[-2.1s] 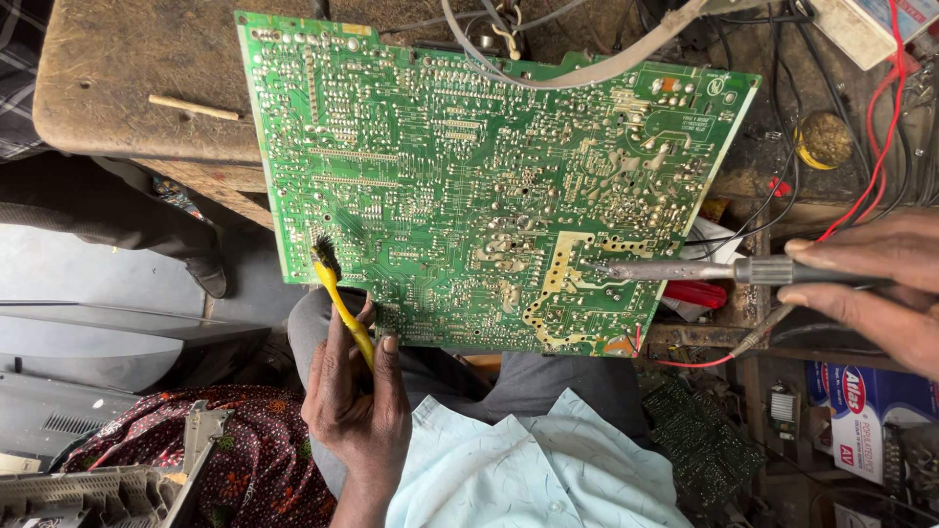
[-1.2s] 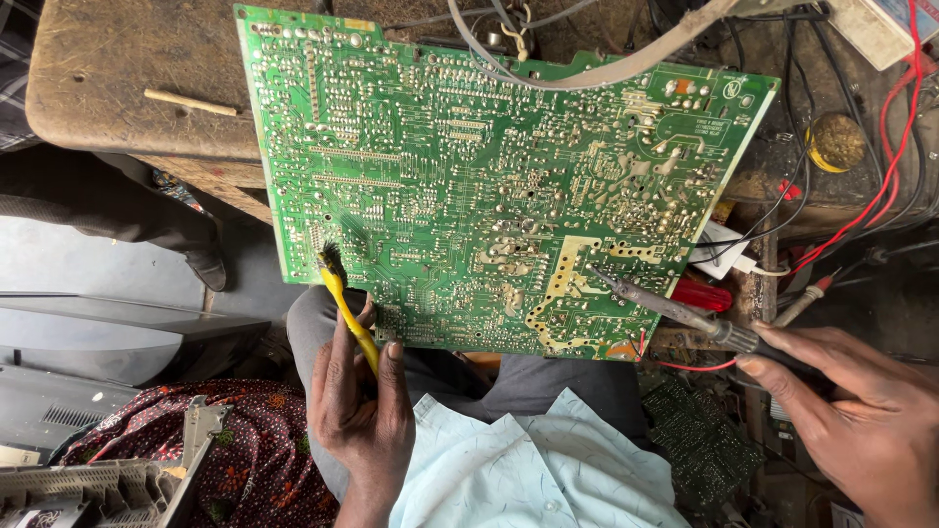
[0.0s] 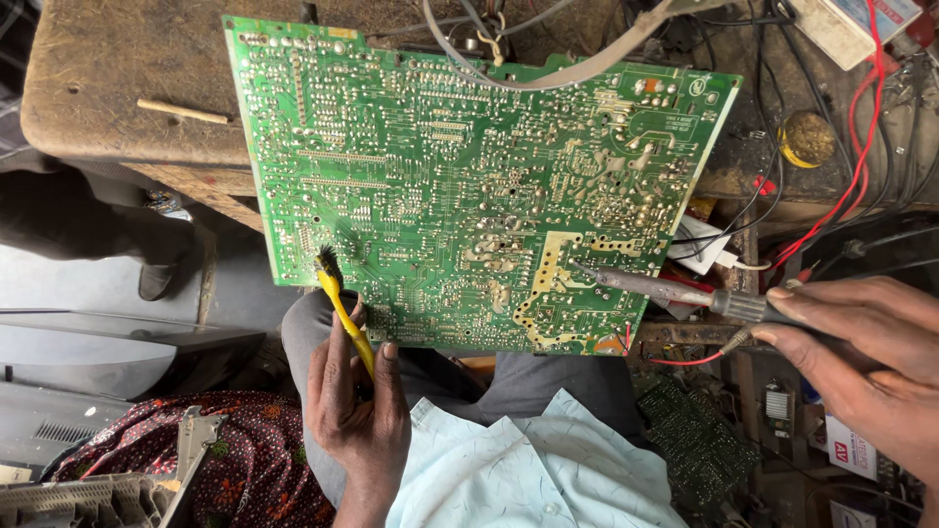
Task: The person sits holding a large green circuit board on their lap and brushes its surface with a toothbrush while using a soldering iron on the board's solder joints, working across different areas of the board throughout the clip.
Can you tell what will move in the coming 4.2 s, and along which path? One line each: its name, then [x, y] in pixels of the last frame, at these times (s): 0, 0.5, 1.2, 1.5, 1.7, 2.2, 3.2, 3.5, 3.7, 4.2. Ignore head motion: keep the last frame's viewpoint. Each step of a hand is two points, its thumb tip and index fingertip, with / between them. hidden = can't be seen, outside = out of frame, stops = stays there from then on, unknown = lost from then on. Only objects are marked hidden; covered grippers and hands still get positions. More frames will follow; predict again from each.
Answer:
yellow toothbrush: [349, 326] [397, 335] [570, 282] [589, 329] [585, 332] [450, 297] [360, 299] [352, 300] [343, 303] [331, 307]
soldering iron: [734, 304] [735, 304] [738, 308] [869, 298] [886, 255] [733, 333] [700, 344] stops
left hand: [388, 344]/[340, 306] [428, 356]/[384, 325] [551, 355]/[555, 293] [574, 388]/[578, 316] [577, 391]/[587, 319] [464, 353]/[437, 293] [391, 338]/[351, 290] [386, 340]/[347, 295] [379, 341]/[341, 297] [365, 342]/[325, 301]
right hand: [775, 332]/[782, 292] [770, 324]/[782, 290] [762, 325]/[782, 295] [803, 336]/[822, 314] [837, 349]/[863, 330] [763, 353]/[782, 338] [724, 354]/[740, 342] [718, 364]/[742, 351] [719, 363]/[743, 349] [725, 360]/[747, 344]

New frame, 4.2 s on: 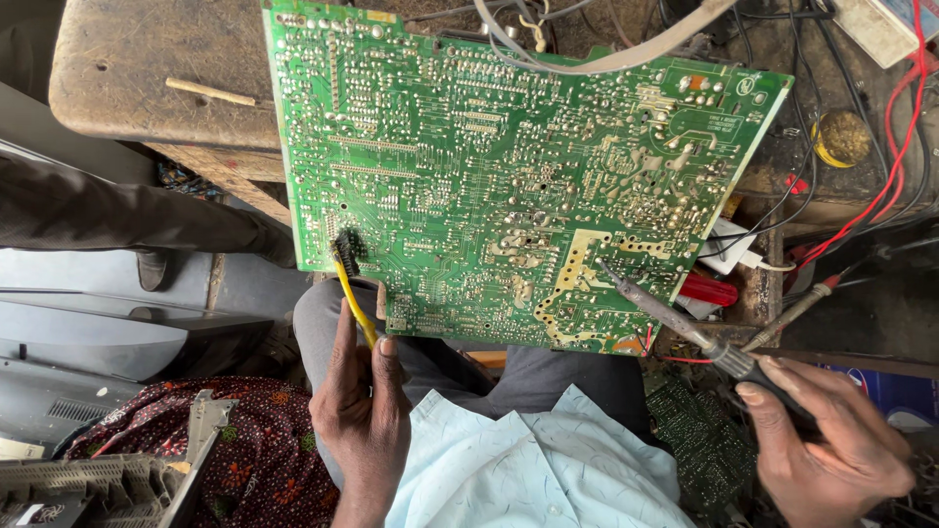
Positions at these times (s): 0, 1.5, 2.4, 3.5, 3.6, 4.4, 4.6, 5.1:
yellow toothbrush: [355, 305] [363, 340] [361, 356] [394, 361] [419, 354] [575, 302] [557, 282] [493, 307]
soldering iron: [729, 358] [660, 239] [662, 230] [766, 220] [767, 229] [788, 282] [914, 200] [787, 343]
left hand: [388, 342]/[349, 299] [392, 366]/[354, 327] [395, 381]/[349, 347] [425, 387]/[377, 350] [447, 385]/[401, 344] [539, 388]/[554, 309] [544, 384]/[558, 302] [495, 364]/[481, 296]
right hand: [754, 376]/[778, 360] [686, 259]/[660, 220] [713, 244]/[666, 210] [820, 223]/[791, 188] [817, 231]/[796, 198] [827, 305]/[822, 276] [891, 321]/[891, 297] [832, 372]/[837, 353]

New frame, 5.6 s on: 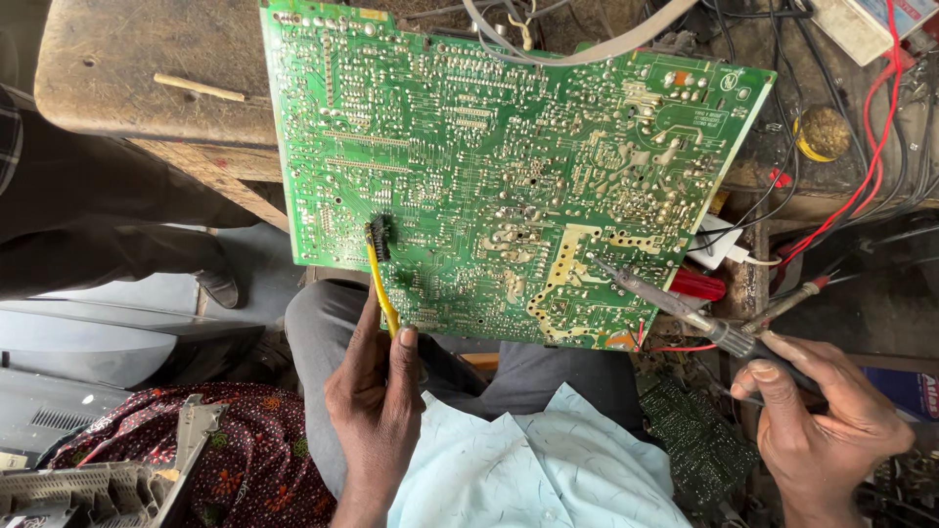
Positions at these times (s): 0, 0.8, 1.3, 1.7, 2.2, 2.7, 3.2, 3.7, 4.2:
yellow toothbrush: [381, 293] [345, 296] [356, 286] [352, 284] [354, 284] [360, 318] [528, 290] [589, 264] [623, 326]
soldering iron: [731, 339] [711, 347] [670, 357] [663, 355] [661, 352] [666, 350] [665, 346] [666, 344] [822, 357]
left hand: [407, 333]/[381, 285] [386, 320]/[347, 286] [396, 316]/[359, 278] [394, 314]/[354, 275] [395, 314]/[354, 275] [399, 337]/[354, 308] [530, 339]/[521, 294] [563, 322]/[579, 270] [592, 356]/[613, 294]
right hand: [759, 349]/[769, 333] [731, 360]/[752, 348] [684, 376]/[708, 360] [671, 374]/[692, 354] [669, 370]/[690, 352] [673, 367]/[697, 348] [674, 363]/[697, 345] [677, 364]/[699, 345] [840, 389]/[843, 381]

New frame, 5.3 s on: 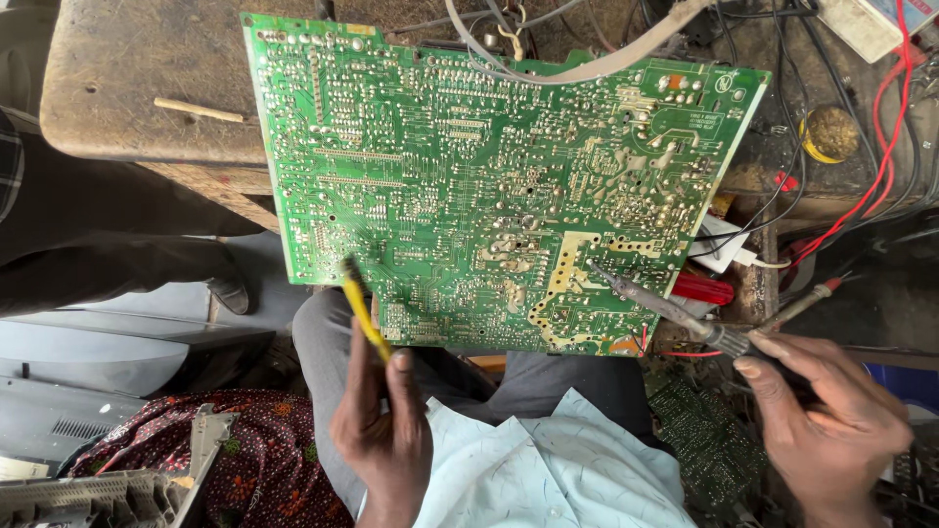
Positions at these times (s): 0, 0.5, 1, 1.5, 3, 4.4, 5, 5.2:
yellow toothbrush: [367, 323] [336, 322] [339, 323] [334, 315] [344, 414] [587, 293] [617, 405] [500, 326]
soldering iron: [726, 340] [772, 260] [761, 196] [736, 164] [749, 200] [770, 229] [907, 278] [871, 311]
left hand: [401, 356]/[356, 319] [376, 351]/[330, 320] [378, 348]/[332, 322] [372, 341]/[324, 311] [384, 436]/[339, 410] [570, 354]/[576, 301] [583, 428]/[589, 394] [508, 386]/[489, 328]
right hand: [747, 351]/[767, 333] [805, 274]/[810, 251] [813, 207]/[796, 162] [783, 165]/[757, 136] [794, 203]/[782, 167] [819, 242]/[808, 205] outside [931, 338]/[920, 325]

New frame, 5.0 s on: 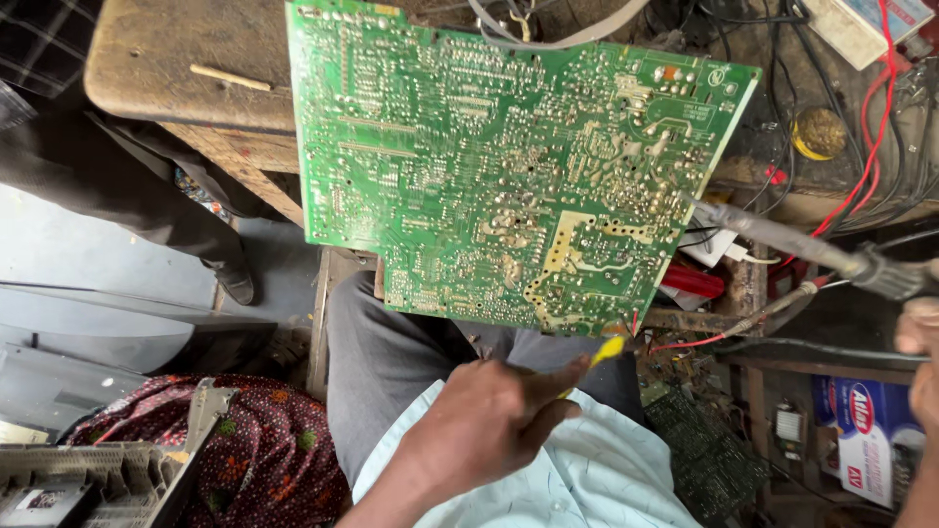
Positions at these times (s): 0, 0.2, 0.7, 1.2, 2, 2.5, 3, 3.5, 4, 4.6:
yellow toothbrush: [590, 364] [485, 288] [431, 341] [520, 343] [548, 332] [501, 379] [394, 328] [388, 321] [376, 310] [407, 317]
soldering iron: [877, 273] [843, 304] outside [898, 339] [729, 305] [779, 316] [751, 300] [736, 282] [755, 253] [776, 174]
large green circuit board: [497, 173] [497, 173] [497, 173] [486, 176] [485, 156] [509, 159] [509, 159] [509, 159] [509, 159] [510, 152]
left hand: [557, 386]/[564, 352] [489, 343]/[475, 289] [450, 356]/[428, 325] [527, 330]/[497, 294] [535, 298]/[521, 275] [513, 335]/[478, 310] [425, 340]/[411, 326] [407, 337]/[403, 315] [416, 321]/[392, 289] [460, 308]/[419, 280]
right hand: [915, 301]/[913, 283] [898, 329]/[889, 318] outside [800, 374]/[837, 369] [672, 301]/[721, 301] [770, 333]/[788, 320] [771, 321]/[790, 303] [756, 296]/[774, 271] [779, 271]/[795, 244] [819, 194]/[809, 151]

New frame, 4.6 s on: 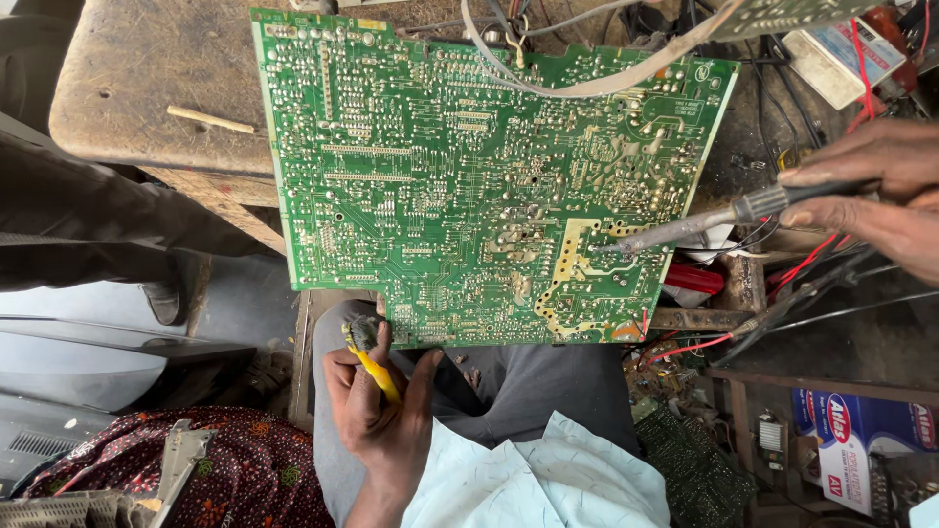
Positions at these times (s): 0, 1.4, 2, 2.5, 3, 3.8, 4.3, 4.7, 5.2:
yellow toothbrush: [376, 370] [379, 368] [379, 366] [377, 367] [374, 368] [369, 369] [379, 373] [384, 403] [461, 358]
soldering iron: [759, 204] [751, 185] [751, 262] [724, 305] [692, 328] [696, 325] [692, 326] stops
left hand: [435, 355]/[388, 328] [433, 348]/[401, 346] [436, 350]/[399, 343] [431, 353]/[392, 337] unknown
right hand: [804, 225]/[790, 180] [777, 184]/[762, 156] [772, 277]/[781, 245] [735, 321]/[750, 297] [697, 352]/[721, 324] [707, 343]/[725, 325] [702, 344]/[720, 326] [699, 346]/[718, 321] [699, 347]/[718, 329]

